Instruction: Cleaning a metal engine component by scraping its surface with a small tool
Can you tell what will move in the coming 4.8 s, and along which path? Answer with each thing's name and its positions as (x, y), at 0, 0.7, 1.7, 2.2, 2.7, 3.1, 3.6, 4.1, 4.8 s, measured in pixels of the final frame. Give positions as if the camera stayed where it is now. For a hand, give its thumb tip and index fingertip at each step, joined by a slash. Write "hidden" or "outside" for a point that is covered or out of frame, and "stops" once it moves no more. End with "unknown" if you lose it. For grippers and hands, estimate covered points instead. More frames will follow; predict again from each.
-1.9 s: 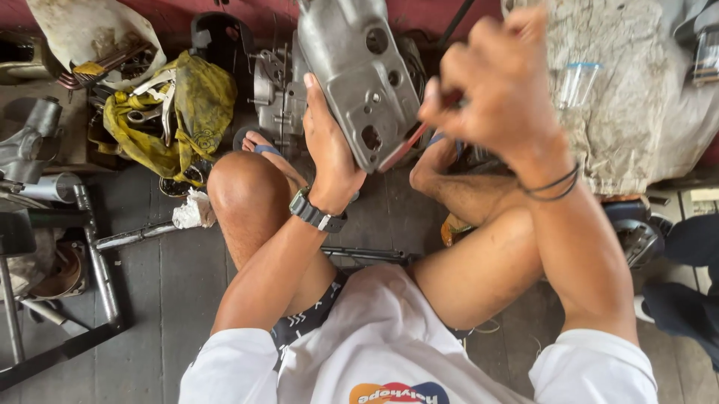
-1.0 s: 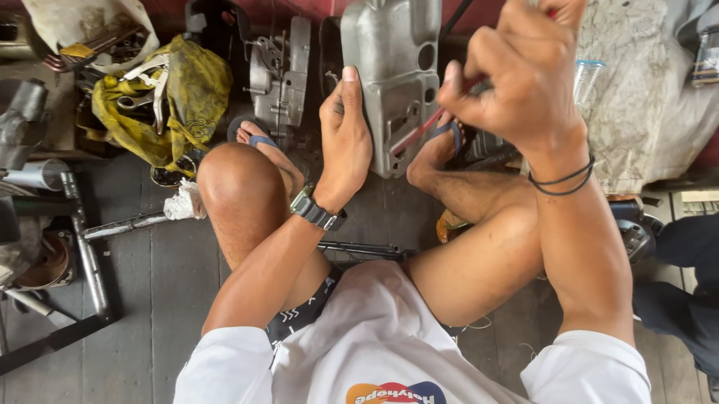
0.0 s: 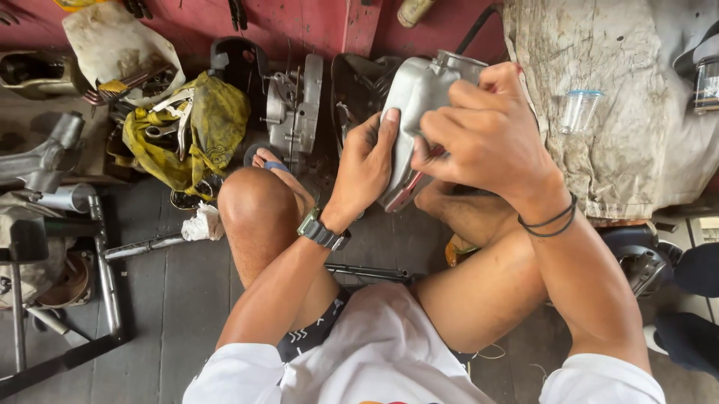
small red-handled wire brush: (433, 159) (446, 150) (446, 150) (444, 146) (437, 153) (475, 115) (459, 139) (452, 140) (491, 109)
left hand: (394, 112)/(387, 149) (392, 114)/(394, 147) (389, 114)/(391, 150) (392, 114)/(396, 146) (386, 113)/(392, 148) (375, 105)/(375, 143) (375, 105)/(374, 145) (375, 108)/(376, 147) (370, 108)/(387, 146)
right hand: (421, 124)/(446, 141) (443, 109)/(463, 118) (443, 113)/(464, 122) (445, 107)/(466, 114) (423, 117)/(454, 131) (478, 75)/(503, 96) (460, 93)/(484, 110) (443, 102)/(473, 119) (506, 60)/(534, 91)

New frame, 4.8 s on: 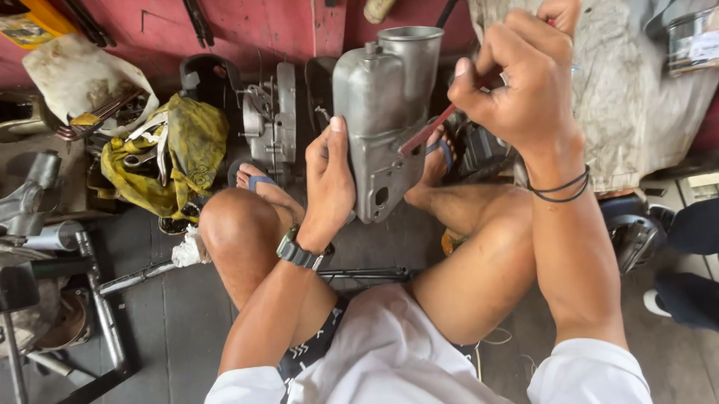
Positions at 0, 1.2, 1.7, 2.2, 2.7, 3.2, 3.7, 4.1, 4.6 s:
small red-handled wire brush: (457, 105) (440, 111) (452, 101) (435, 111) (419, 129) (427, 121) (442, 102) (412, 129) (413, 123)
left hand: (334, 120)/(358, 155) (327, 119)/(345, 158) (328, 121)/(365, 142) (329, 119)/(367, 143) (330, 120)/(338, 162) (330, 117)/(347, 156) (331, 120)/(351, 156) (332, 121)/(363, 152) (338, 123)/(356, 159)
right hand: (464, 55)/(497, 83) (440, 67)/(465, 93) (455, 52)/(486, 79) (429, 75)/(454, 91) (406, 91)/(440, 108) (426, 76)/(451, 96) (441, 59)/(470, 78) (402, 87)/(438, 105) (414, 79)/(443, 95)

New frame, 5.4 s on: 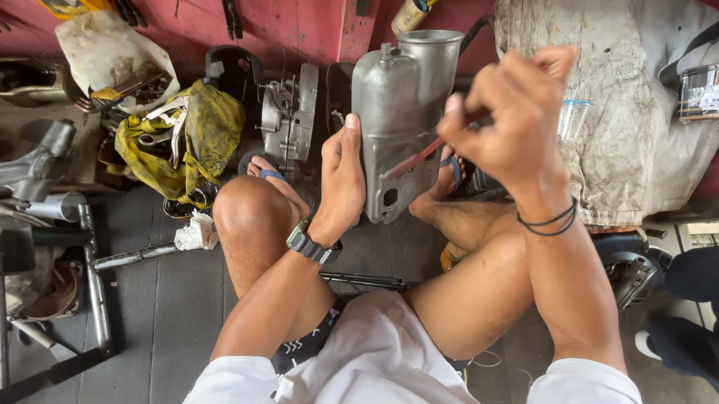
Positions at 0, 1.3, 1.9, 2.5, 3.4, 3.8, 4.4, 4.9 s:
small red-handled wire brush: (449, 135) (462, 128) (441, 141) (440, 139) (448, 128) (450, 127) (439, 136) (453, 125)
left hand: (351, 118)/(373, 157) (343, 116)/(393, 127) (342, 121)/(346, 163) (341, 119)/(345, 161) (340, 120)/(363, 155) (341, 120)/(362, 150) (347, 119)/(361, 159) (349, 122)/(358, 158)
right hand: (453, 94)/(479, 115) (474, 78)/(496, 107) (445, 96)/(468, 116) (440, 95)/(467, 117) (462, 78)/(480, 98) (461, 80)/(479, 101) (440, 93)/(464, 111) (461, 80)/(484, 103)

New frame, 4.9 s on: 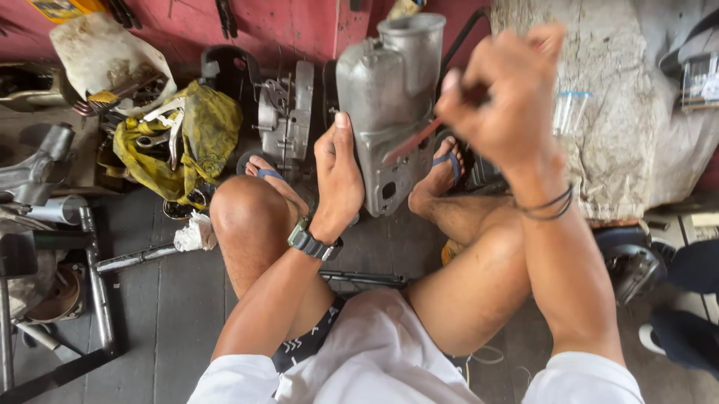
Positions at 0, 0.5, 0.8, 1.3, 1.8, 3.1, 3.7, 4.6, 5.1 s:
silver metal engine housing: (388, 112) (390, 113) (389, 112) (391, 114) (387, 114) (385, 104) (381, 96) (386, 114) (372, 117)
small red-handled wire brush: (444, 119) (449, 109) (442, 115) (451, 103) (437, 117) (437, 128) (457, 112) (437, 129) (436, 123)
left hand: (339, 118)/(349, 155) (342, 119)/(358, 154) (344, 118)/(354, 153) (345, 119)/(357, 154) (342, 119)/(358, 152) (352, 116)/(358, 145) (354, 117)/(354, 142) (339, 114)/(351, 151) (323, 110)/(359, 137)
right hand: (449, 73)/(474, 95) (450, 60)/(482, 91) (449, 68)/(474, 90) (461, 57)/(488, 89) (444, 71)/(468, 89) (443, 79)/(471, 104) (472, 65)/(497, 94) (439, 83)/(467, 102) (451, 76)/(479, 103)

